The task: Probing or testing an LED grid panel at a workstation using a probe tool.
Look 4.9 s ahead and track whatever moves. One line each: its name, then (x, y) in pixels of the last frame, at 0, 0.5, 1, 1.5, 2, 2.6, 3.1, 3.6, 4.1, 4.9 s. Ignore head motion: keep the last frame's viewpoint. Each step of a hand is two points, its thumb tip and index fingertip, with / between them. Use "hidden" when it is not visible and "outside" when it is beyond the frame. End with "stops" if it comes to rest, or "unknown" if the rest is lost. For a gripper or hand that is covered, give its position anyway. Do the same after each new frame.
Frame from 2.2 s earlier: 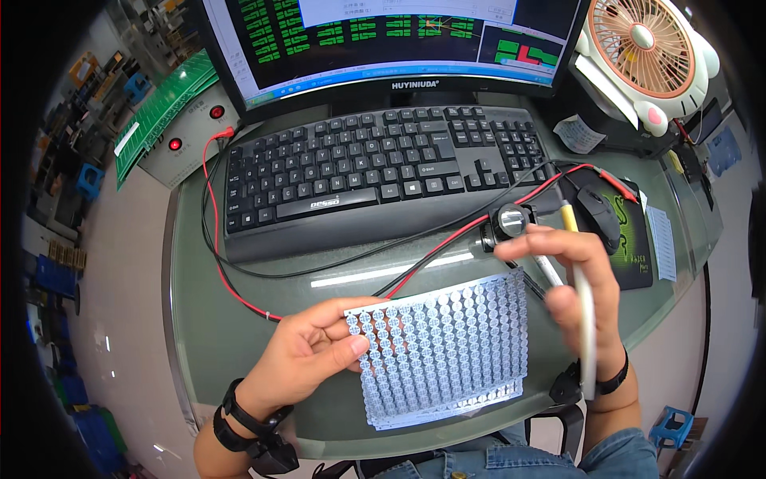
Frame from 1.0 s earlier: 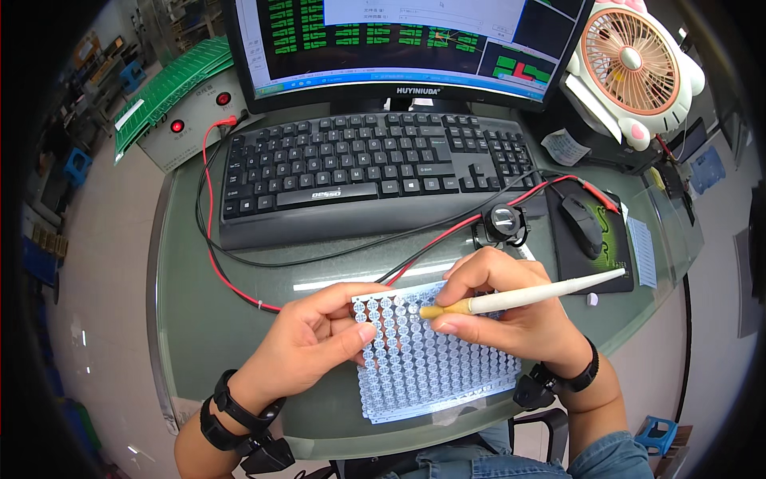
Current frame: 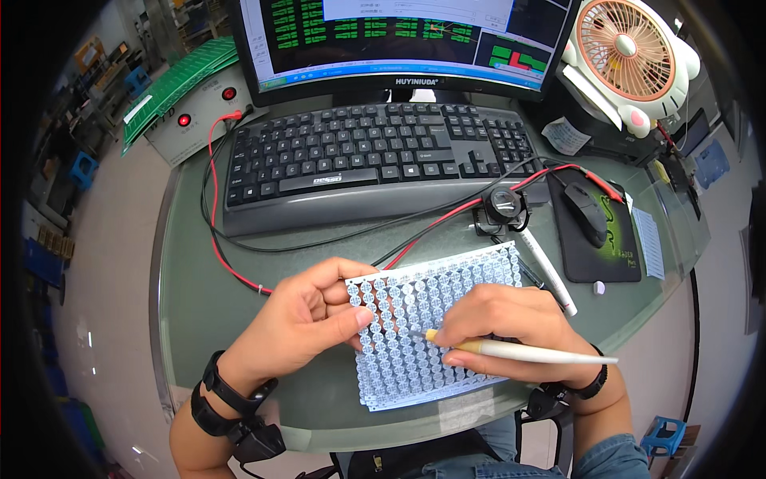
light blue LED grid panel: (436, 326) (434, 326) (435, 326) (433, 327) (432, 315) (432, 296) stops
white probe tool with yellow tip: (517, 352) (513, 358) (529, 385) (526, 386) (537, 379) (518, 372) (512, 373) (520, 346) (522, 355) (522, 359)
left hand: (371, 311)/(381, 278) (369, 307)/(379, 275) (374, 307)/(379, 272) (371, 304)/(379, 268) (364, 295)/(371, 258) (372, 324)/(364, 259) (371, 319)/(364, 258) (374, 322)/(371, 262) stops
right hand: (447, 357)/(451, 341) (443, 357)/(451, 341) (461, 405)/(469, 394) (466, 406)/(468, 394) (473, 402)/(473, 385) (459, 378)/(458, 359) (450, 374)/(447, 355) (432, 366)/(443, 352) stops

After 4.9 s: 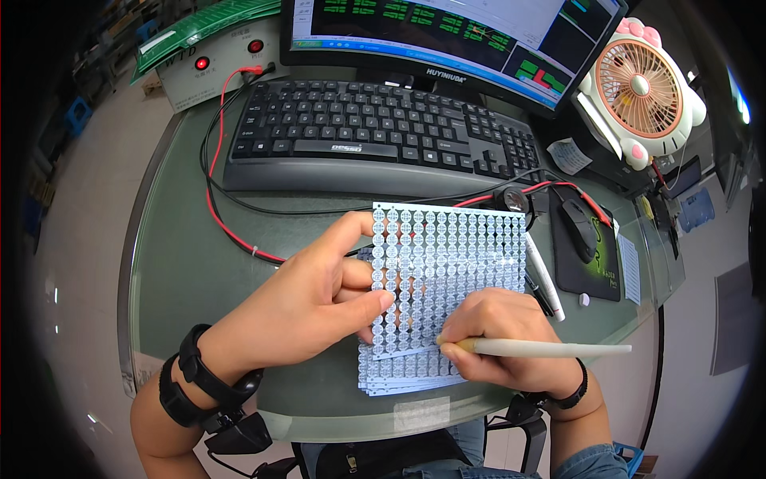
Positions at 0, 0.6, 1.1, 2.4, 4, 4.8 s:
white probe tool with yellow tip: (531, 348) (540, 349) (522, 358) (538, 299) (544, 272) (538, 279)
left hand: (392, 297)/(392, 239) (388, 303)/(385, 244) (382, 302)/(379, 247) (383, 305)/(378, 251) (385, 303)/(382, 252) (385, 303)/(385, 251)
right hand: (441, 352)/(456, 342) (464, 337)/(477, 325) (449, 340)/(468, 329) (448, 318)/(455, 288) (443, 300)/(448, 278) (440, 297)/(451, 280)

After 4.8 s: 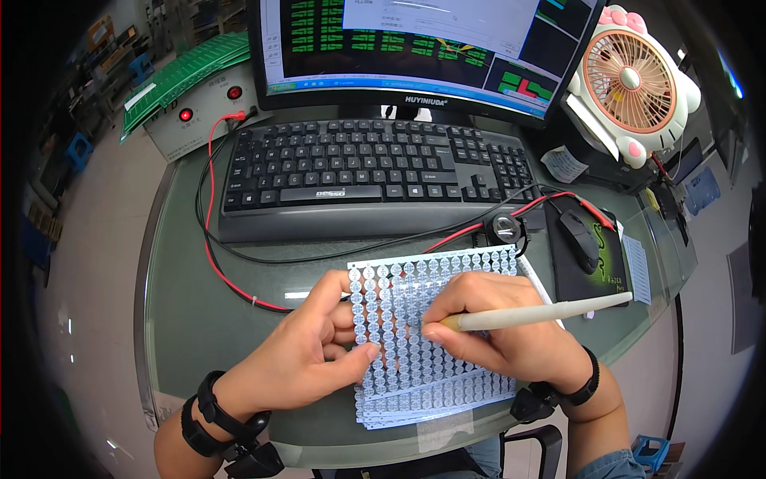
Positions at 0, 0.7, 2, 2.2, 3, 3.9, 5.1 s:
white probe tool with yellow tip: (524, 315) (550, 301) (539, 349) (535, 348) (500, 361) (512, 357) (534, 349)
left hand: (376, 346)/(374, 296) (375, 348)/(372, 297) (376, 355)/(368, 302) (377, 354)/(370, 296) (377, 352)/(371, 288) (374, 353)/(370, 292) (369, 343)/(362, 280)
right hand: (426, 339)/(436, 323) (440, 332)/(456, 315) (453, 338)/(473, 317) (444, 345)/(467, 324) (445, 342)/(455, 334) (451, 335)/(469, 326) (457, 350)/(478, 343)

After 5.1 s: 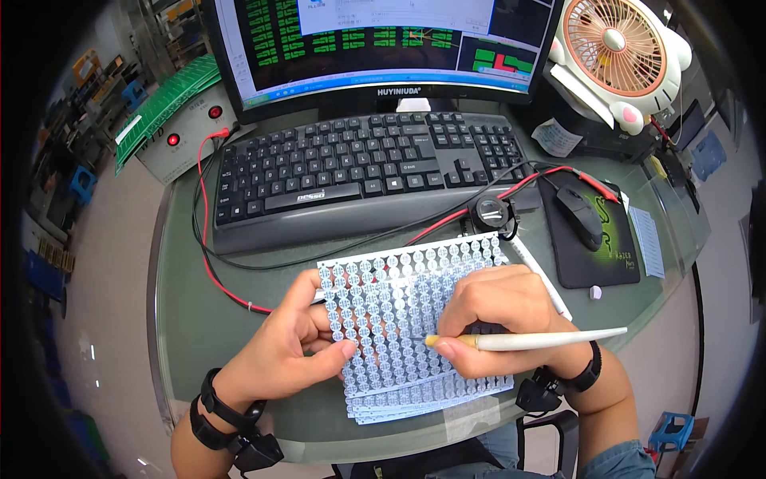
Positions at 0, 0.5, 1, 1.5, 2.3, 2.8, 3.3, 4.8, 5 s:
light blue LED grid panel: (418, 317) (415, 316) (415, 318) (413, 314) (411, 340) (412, 338) (411, 340) (401, 345) (401, 344)
white probe tool with yellow tip: (523, 341) (522, 346) (532, 330) (542, 312) (539, 301) (493, 336) (510, 326) (462, 393) (458, 395)
left hand: (353, 342)/(345, 279) (353, 340)/(343, 271) (354, 340)/(344, 269) (352, 345)/(339, 270) (352, 346)/(347, 303) (361, 350)/(350, 302) (357, 355)/(355, 298) (374, 352)/(378, 281) (373, 353)/(377, 282)

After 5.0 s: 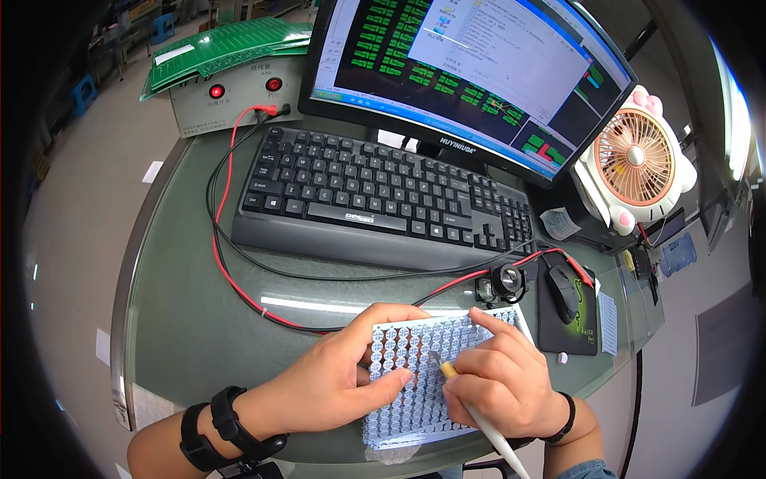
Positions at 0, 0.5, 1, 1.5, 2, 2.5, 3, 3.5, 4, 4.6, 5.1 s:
white probe tool with yellow tip: (482, 422) (479, 424) (471, 426) (481, 423) (477, 422) (502, 409) (529, 289) (531, 291) (535, 294) (534, 299) (548, 301)
right hand: (445, 398)/(453, 379) (447, 391)/(451, 380) (446, 392)/(449, 382) (445, 394)/(452, 381) (442, 396)/(452, 381) (450, 386)/(463, 371) (467, 333)/(471, 324) (460, 330)/(473, 322) (459, 335)/(477, 325) (457, 334)/(477, 327) (467, 330)/(487, 326)

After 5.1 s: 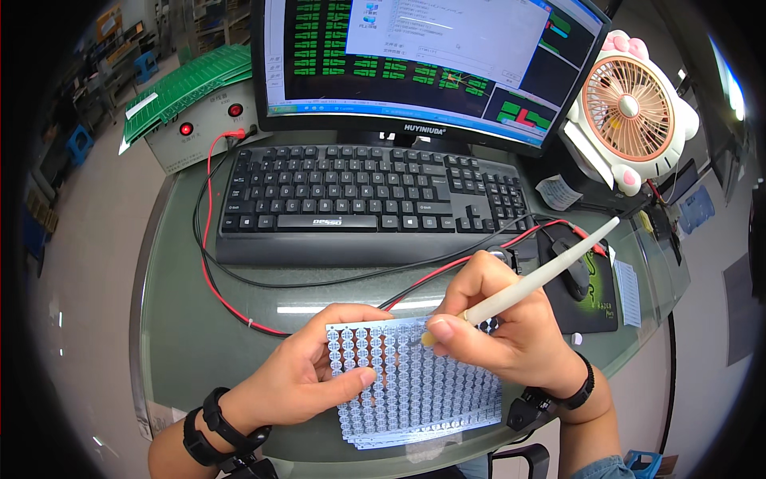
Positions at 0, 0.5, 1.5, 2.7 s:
white probe tool with yellow tip: (522, 287) (520, 368) (509, 366) (509, 375)
left hand: (376, 380)/(379, 317) (375, 377)/(387, 314) (385, 376)/(395, 316) (373, 376)/(380, 317)
right hand: (426, 327)/(454, 321) (414, 363)/(435, 349) (409, 352)/(437, 341) (450, 372)/(458, 357)

